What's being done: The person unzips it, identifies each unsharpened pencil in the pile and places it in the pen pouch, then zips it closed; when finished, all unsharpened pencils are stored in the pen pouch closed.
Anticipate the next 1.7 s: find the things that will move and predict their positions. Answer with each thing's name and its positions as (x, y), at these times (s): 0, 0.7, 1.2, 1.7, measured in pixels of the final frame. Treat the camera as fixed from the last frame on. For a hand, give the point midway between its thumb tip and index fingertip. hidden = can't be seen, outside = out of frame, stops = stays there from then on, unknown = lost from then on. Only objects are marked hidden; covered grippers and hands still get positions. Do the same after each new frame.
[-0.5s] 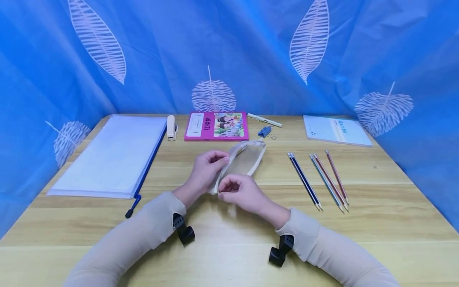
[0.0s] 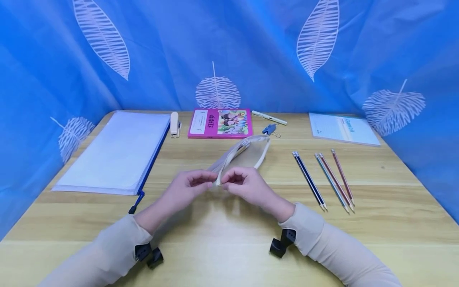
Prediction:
translucent mesh pen pouch: (242, 159) (242, 162) (240, 168) (231, 165)
left hand: (214, 180) (222, 191) (212, 189) (189, 177)
right hand: (222, 186) (230, 184) (255, 178) (275, 170)

